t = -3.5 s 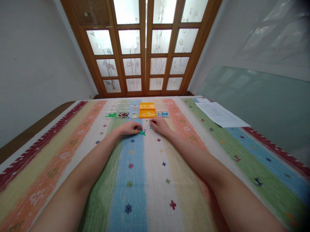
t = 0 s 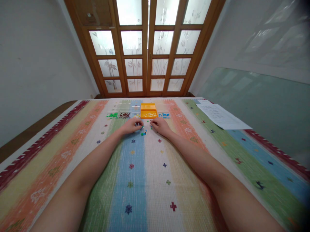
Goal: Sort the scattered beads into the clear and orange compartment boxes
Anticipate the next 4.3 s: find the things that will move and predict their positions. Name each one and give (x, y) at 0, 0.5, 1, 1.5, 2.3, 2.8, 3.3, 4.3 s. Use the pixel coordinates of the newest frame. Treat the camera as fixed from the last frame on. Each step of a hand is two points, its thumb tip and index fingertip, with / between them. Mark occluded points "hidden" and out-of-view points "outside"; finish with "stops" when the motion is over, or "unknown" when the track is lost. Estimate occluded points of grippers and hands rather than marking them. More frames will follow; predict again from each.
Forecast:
green bead: (141, 124) (116, 112) (107, 114) hidden hidden hidden hidden hidden
left hand: (141, 127)/(143, 127) (115, 113)/(116, 111) (106, 115)/(106, 113) (115, 114)/(116, 113) (141, 127)/(142, 128) (140, 128)/(142, 128) (139, 126)/(140, 126) (143, 128)/(144, 128)

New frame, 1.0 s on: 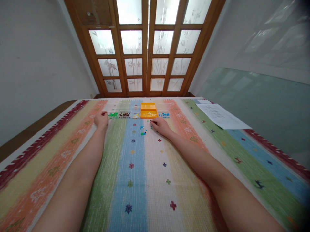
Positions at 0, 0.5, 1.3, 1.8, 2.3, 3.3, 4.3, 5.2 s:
blue bead: hidden hidden hidden hidden hidden (150, 125) (168, 112) hidden
left hand: (106, 114)/(106, 113) (115, 114)/(116, 113) (141, 127)/(142, 127) (140, 127)/(142, 127) (139, 126)/(140, 126) (143, 128)/(144, 128) (143, 126)/(144, 127) (142, 113)/(142, 114)
right hand: (152, 123)/(152, 126) (152, 123)/(151, 126) (152, 123)/(151, 125) (152, 123)/(151, 125) (154, 124)/(151, 124) (151, 126)/(151, 127) (169, 112)/(168, 113) (166, 114)/(165, 115)

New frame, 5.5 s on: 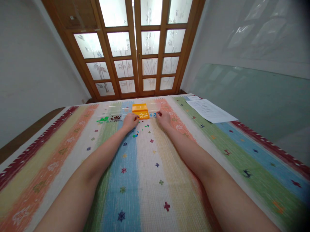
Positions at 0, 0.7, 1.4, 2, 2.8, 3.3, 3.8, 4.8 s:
brown bead: hidden (142, 121) (118, 116) hidden hidden hidden hidden hidden
blue bead: hidden hidden hidden hidden (139, 131) (150, 116) (159, 112) hidden
left hand: (138, 119)/(139, 119) (141, 121)/(141, 122) (119, 116)/(119, 117) (127, 122)/(128, 122) (134, 129)/(135, 130) (135, 129)/(136, 130) (135, 130)/(136, 131) (131, 130)/(132, 130)
right hand: (157, 114)/(156, 115) (157, 114)/(156, 115) (154, 116)/(153, 117) (145, 122)/(145, 124) (139, 133)/(138, 132) (151, 117)/(151, 117) (160, 113)/(160, 111) (152, 118)/(151, 118)

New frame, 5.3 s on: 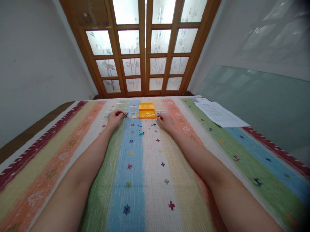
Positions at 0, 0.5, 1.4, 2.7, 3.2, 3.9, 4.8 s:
blue bead: (142, 134) (142, 134) (142, 134) (143, 131) (157, 115) (161, 113) hidden
right hand: (158, 118)/(157, 118) (158, 118)/(157, 119) (154, 121)/(154, 122) (145, 131)/(144, 130) (158, 115)/(158, 114) (164, 112)/(163, 110) (154, 118)/(152, 119)

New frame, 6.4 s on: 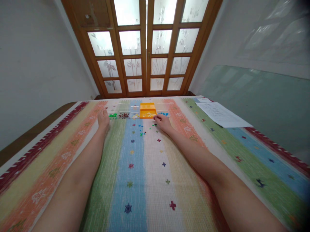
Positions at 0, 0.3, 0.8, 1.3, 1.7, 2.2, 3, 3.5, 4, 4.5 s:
blue bead: (142, 127) (142, 127) (142, 127) (142, 127) (143, 127) (142, 126) (151, 115) (162, 113) hidden hidden
left hand: (105, 109)/(108, 108) (103, 112)/(107, 111) (117, 112)/(120, 113) (130, 117)/(132, 115) (131, 117)/(133, 116) (131, 117)/(133, 116) (131, 118)/(134, 116) (132, 119)/(135, 117) (134, 120)/(136, 118) (150, 133)/(152, 130)
right hand: (156, 118)/(154, 119) (156, 119)/(154, 119) (154, 121)/(152, 121) (145, 129)/(141, 129) (145, 128)/(141, 127) (145, 130)/(141, 129) (153, 119)/(149, 116) (163, 113)/(161, 112) stops

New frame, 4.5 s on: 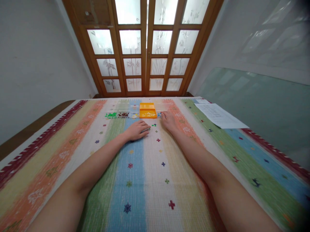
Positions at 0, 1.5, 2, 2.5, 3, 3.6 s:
green bead: (150, 127) (113, 112) hidden hidden hidden hidden
green bead: (153, 125) (153, 125) (153, 125) (153, 125) (153, 126) (146, 125)
left hand: (149, 133)/(152, 129) (110, 110)/(115, 112) (117, 112)/(120, 113) (151, 130)/(154, 126) (153, 131)/(155, 129) (146, 125)/(147, 128)

